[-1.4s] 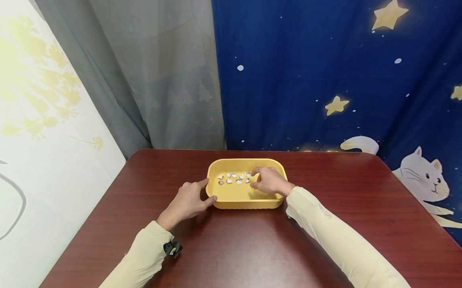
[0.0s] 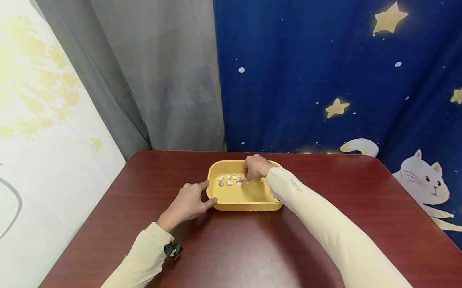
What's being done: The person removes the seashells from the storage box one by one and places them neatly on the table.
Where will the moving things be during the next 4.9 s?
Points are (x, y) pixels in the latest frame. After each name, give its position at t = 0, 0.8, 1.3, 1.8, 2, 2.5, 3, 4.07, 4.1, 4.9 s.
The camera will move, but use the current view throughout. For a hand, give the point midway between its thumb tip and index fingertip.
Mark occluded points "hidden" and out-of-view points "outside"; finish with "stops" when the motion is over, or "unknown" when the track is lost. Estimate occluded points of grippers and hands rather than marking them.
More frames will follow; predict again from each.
white round seashell: (239, 183) (239, 183) (238, 184) (239, 185) (239, 182) (241, 182) (245, 196) (228, 232) stops
right hand: (243, 181) (234, 184) (236, 185) (236, 183) (235, 181) (234, 182) (240, 197) (223, 229) (223, 230) (219, 230)

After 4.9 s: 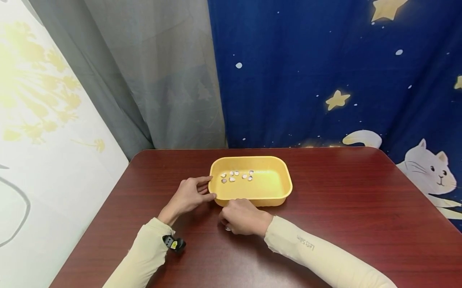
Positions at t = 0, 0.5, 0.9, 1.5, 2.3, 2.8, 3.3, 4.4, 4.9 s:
right hand: (222, 226) (223, 226) (226, 221) (229, 207) (237, 182) (243, 177) stops

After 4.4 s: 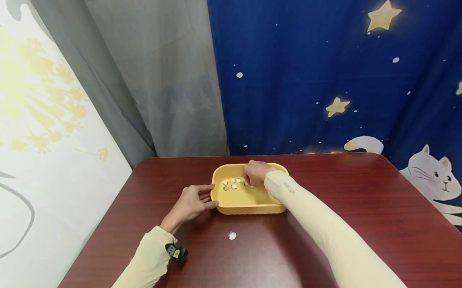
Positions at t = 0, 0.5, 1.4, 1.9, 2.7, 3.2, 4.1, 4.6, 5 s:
small white and purple seashell: (252, 186) (251, 185) (249, 182) (250, 193) (247, 226) (243, 233) stops
right hand: (245, 186) (246, 186) (243, 184) (244, 195) (241, 227) (238, 232) (237, 233) (238, 229) (242, 222)

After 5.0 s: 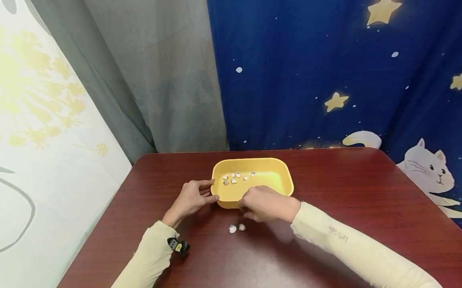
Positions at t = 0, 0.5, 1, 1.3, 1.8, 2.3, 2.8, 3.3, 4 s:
right hand: (242, 216) (248, 197) (245, 177) (243, 173) (246, 174) (247, 172) (247, 172) (245, 177) (244, 182)

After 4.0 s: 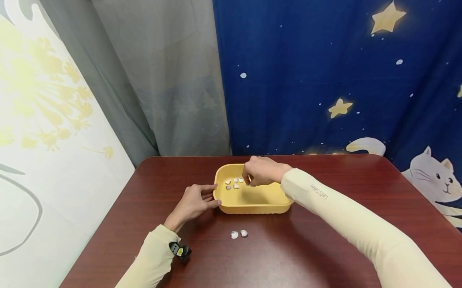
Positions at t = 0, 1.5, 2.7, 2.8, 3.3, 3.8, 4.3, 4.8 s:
small grayish-white seashell: (252, 185) (254, 228) (253, 232) stops
right hand: (247, 186) (249, 226) (249, 233) (250, 232) (252, 225) (251, 211) (249, 188) (243, 178)

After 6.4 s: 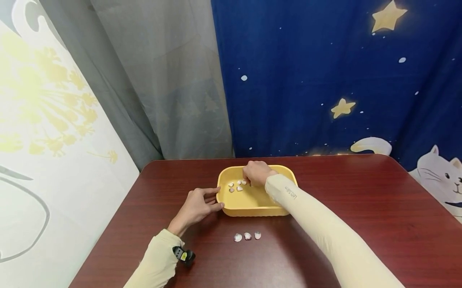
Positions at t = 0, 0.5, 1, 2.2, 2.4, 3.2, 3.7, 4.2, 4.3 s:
small cream-white seashell: (252, 186) (253, 181) (257, 184) (265, 212) (266, 220) (268, 233) stops
right hand: (248, 182) (251, 180) (251, 184) (260, 212) (261, 218) (265, 231) (266, 234) (264, 232) (264, 231)

